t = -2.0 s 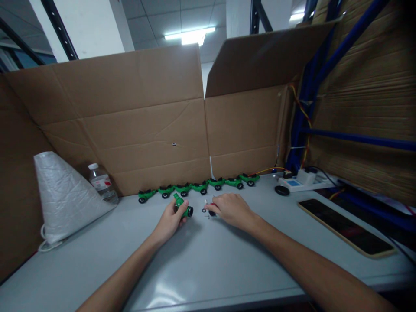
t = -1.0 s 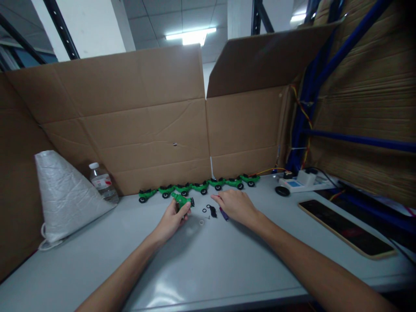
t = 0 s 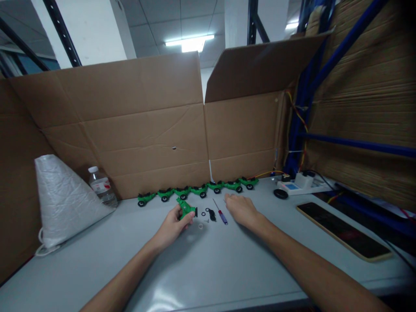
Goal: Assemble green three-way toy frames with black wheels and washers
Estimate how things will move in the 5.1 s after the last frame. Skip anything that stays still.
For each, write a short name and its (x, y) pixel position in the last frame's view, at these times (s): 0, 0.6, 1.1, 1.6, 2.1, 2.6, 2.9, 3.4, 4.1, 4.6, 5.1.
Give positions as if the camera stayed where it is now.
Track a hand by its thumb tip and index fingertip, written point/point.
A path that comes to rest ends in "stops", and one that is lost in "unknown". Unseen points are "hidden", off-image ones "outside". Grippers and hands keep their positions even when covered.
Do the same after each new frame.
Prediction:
green three-way plastic frame: (187, 208) (187, 210) (185, 211) (189, 213) (192, 220) (192, 215) (191, 214) (187, 212) (184, 209) stops
black round wheel cap: (196, 211) (198, 213) (196, 211) (200, 216) (202, 217) (205, 218) (204, 217) (200, 214) (195, 209) (196, 213) (195, 210)
red screwdriver: (226, 205) (236, 216) stops
left hand: (195, 213)/(191, 215) (195, 214)/(194, 216) (193, 211)/(194, 218) (195, 215)/(195, 214) (200, 225)/(199, 222) (200, 218)/(197, 219) (200, 217)/(196, 219) (195, 211)/(193, 218) (190, 205)/(188, 215) (193, 208)/(190, 215) (190, 205)/(188, 215)
right hand: (231, 203)/(228, 202) (198, 217)/(200, 216) (197, 214)/(198, 216) (199, 209)/(201, 219) (198, 207)/(202, 228) (200, 205)/(205, 225) (200, 204)/(204, 224) (198, 210)/(204, 221) (200, 214)/(198, 213) (202, 214)/(197, 211) (197, 215)/(196, 209)

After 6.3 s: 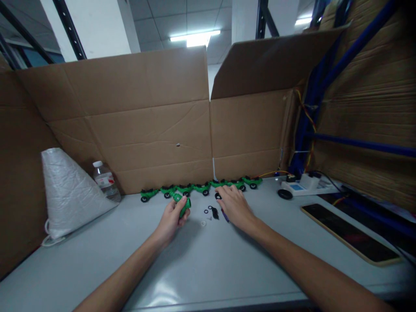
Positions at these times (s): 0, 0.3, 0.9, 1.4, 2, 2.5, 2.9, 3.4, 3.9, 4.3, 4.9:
green three-way plastic frame: (182, 202) (182, 201) (183, 202) (183, 203) (182, 202) (187, 211) (184, 208) stops
red screwdriver: hidden hidden hidden hidden (246, 220) (224, 194) (203, 205) stops
left hand: (187, 197)/(184, 208) (187, 197)/(184, 207) (188, 198)/(185, 208) (189, 198)/(185, 208) (187, 197)/(184, 207) (192, 200)/(191, 216) (183, 195)/(185, 213) (188, 198)/(191, 208) (189, 199)/(193, 206) (192, 201)/(194, 206) (195, 204)/(192, 209)
right hand: (219, 200)/(217, 196) (219, 201)/(218, 198) (215, 205)/(214, 205) (214, 207)/(214, 206) (230, 201)/(232, 197) (225, 196)/(226, 197) (204, 207)/(202, 208) (207, 207)/(204, 207) (206, 207)/(204, 207) (207, 210)/(205, 211) (206, 216)/(202, 215)

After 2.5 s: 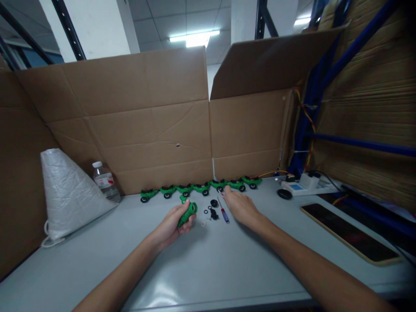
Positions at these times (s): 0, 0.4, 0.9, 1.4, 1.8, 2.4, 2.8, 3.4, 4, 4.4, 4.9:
green three-way plastic frame: (187, 211) (184, 208) (186, 206) (186, 207) (187, 207) (187, 208) (187, 207) (187, 212) (186, 214) (186, 217) (176, 204)
red screwdriver: (224, 194) (203, 205) (204, 204) (203, 204) (201, 204) (201, 206) (201, 207) (202, 213) (203, 207) (204, 203) (205, 199)
white plastic washer: hidden (185, 206) hidden hidden hidden hidden hidden (193, 214) (188, 217) (185, 217) (197, 198)
left hand: (191, 201)/(191, 216) (183, 195)/(185, 213) (187, 198)/(191, 208) (189, 200)/(193, 206) (192, 202)/(194, 206) (195, 204)/(192, 209) (193, 202)/(191, 207) (193, 205)/(191, 212) (192, 204)/(188, 219) (194, 205)/(191, 220) (185, 196)/(181, 211)
right hand: (225, 196)/(225, 197) (204, 207)/(202, 208) (207, 207)/(204, 208) (206, 208)/(204, 208) (207, 210)/(205, 211) (206, 216)/(202, 216) (205, 212)/(203, 212) (201, 217)/(201, 220) (196, 221)/(200, 227) (196, 220)/(200, 229) (206, 202)/(211, 206)

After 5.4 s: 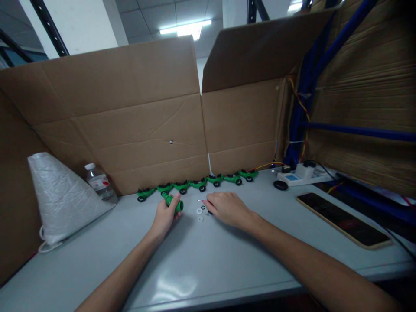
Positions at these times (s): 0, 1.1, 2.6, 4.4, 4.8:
green three-way plastic frame: (174, 203) (175, 203) (189, 216) (182, 222) (182, 222)
red screwdriver: (205, 201) (225, 195) hidden (232, 207) (232, 207)
left hand: (180, 193)/(178, 207) (181, 195)/(179, 207) (195, 215)/(191, 218) (154, 190)/(147, 202) (148, 190)/(141, 203)
right hand: (204, 202)/(211, 206) (227, 195)/(229, 195) (216, 190)/(220, 190) unknown

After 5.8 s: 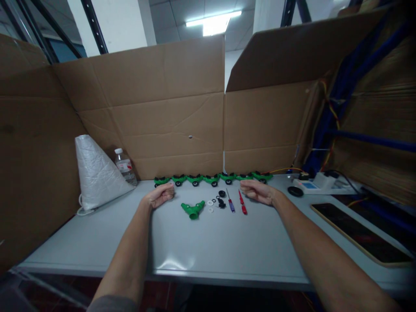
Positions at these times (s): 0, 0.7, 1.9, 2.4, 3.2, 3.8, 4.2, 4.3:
left hand: (173, 185)/(166, 188) (175, 188)/(169, 188) (178, 185)/(170, 188) (176, 184)/(168, 187) (180, 186)/(173, 188) (181, 189)/(176, 192) stops
right hand: (242, 184)/(249, 185) (241, 186)/(247, 185) (240, 182)/(246, 185) (239, 179)/(243, 185) (234, 179)/(237, 183) (227, 187)/(225, 185) (223, 196)/(218, 191) (223, 196)/(217, 192)

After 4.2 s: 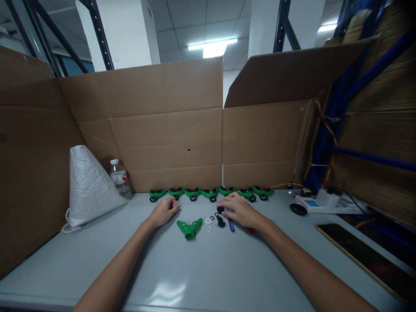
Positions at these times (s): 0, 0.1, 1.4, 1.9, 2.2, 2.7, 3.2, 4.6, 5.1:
green three-way plastic frame: (190, 229) (190, 229) (192, 225) (190, 203) (190, 205) (195, 206) (197, 208) (200, 204) (200, 202)
left hand: (180, 207)/(173, 209) (180, 207)/(173, 209) (194, 240)/(192, 224) (195, 211)/(191, 204) (195, 210)/(193, 201) (200, 216)/(198, 201) (203, 219)/(202, 206) (198, 214)/(193, 193) (198, 204)/(193, 190)
right hand: (223, 213)/(217, 208) (223, 214)/(217, 209) (220, 213)/(218, 209) (221, 212)/(219, 208) (219, 211)/(219, 207) (209, 213)/(205, 199) (210, 208)/(203, 200) (213, 204)/(209, 202) (213, 202)/(209, 200)

